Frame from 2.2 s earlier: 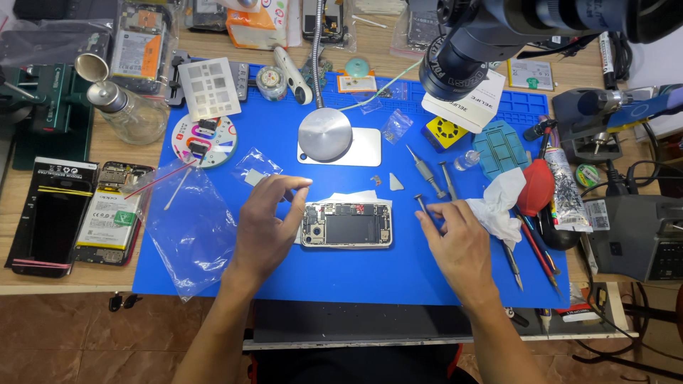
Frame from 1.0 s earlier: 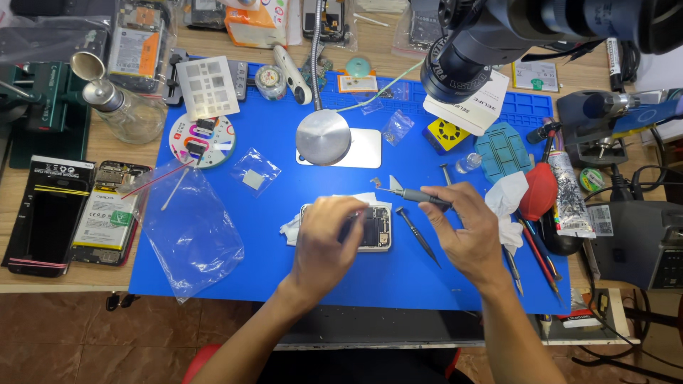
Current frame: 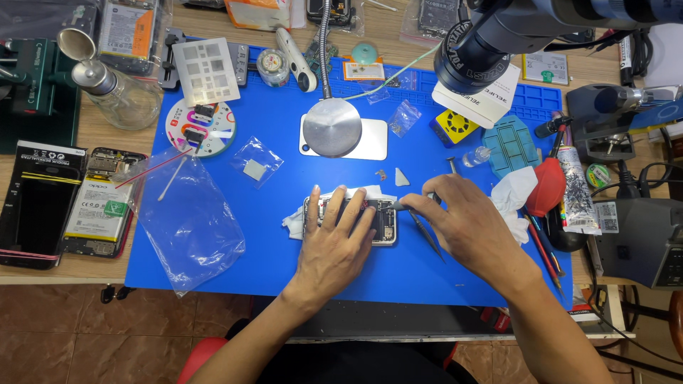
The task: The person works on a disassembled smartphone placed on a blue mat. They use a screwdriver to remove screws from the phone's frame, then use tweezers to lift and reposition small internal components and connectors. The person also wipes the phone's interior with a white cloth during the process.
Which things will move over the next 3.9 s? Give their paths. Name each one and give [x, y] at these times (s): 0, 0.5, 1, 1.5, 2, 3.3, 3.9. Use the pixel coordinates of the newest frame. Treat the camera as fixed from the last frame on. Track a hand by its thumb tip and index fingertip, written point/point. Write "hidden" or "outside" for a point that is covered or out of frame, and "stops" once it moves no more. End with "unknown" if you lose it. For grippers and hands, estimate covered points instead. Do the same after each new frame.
gray precision screwdriver: [411, 203] [409, 203] [391, 206] [390, 205] [390, 205] [424, 188] [414, 202]
left hand: [371, 231]/[372, 211] [370, 233]/[372, 211] [369, 232]/[372, 210] [371, 233]/[372, 211] [371, 234]/[372, 210] [352, 220]/[358, 205] [362, 215]/[367, 211]
right hand: [417, 207]/[405, 201] [416, 207]/[404, 202] [396, 204]/[410, 210] [394, 208]/[409, 208] [394, 209]/[409, 208] [422, 195]/[449, 151] [413, 209]/[450, 169]

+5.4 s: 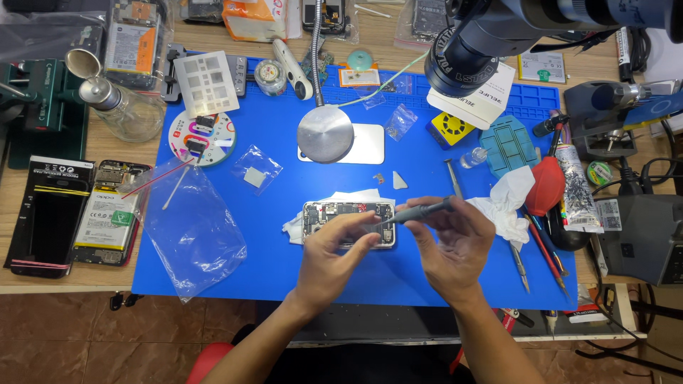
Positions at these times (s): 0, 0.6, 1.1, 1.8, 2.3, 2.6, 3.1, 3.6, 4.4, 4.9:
gray precision screwdriver: [414, 213] [413, 201] [410, 201] [408, 201] [406, 205] stops
left hand: [376, 234]/[376, 213] [391, 246]/[373, 213] stops
right hand: [409, 226]/[456, 196] [410, 208]/[438, 187] [408, 210]/[428, 189] [406, 208]/[425, 190] [402, 212]/[415, 200] [408, 211]/[415, 201] [403, 213]/[413, 204] [407, 209]/[411, 200] [400, 211]/[401, 202] [402, 216]/[409, 207]

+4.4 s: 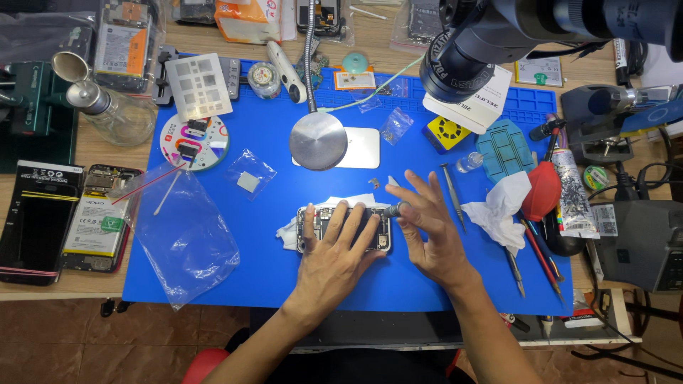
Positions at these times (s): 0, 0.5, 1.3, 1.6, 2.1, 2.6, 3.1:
right hand: [394, 217]/[395, 208] [397, 222]/[403, 214] [388, 213]/[407, 196] [384, 214]/[401, 197] [386, 215]/[403, 199] [383, 217]/[392, 205] [381, 216]/[386, 202]

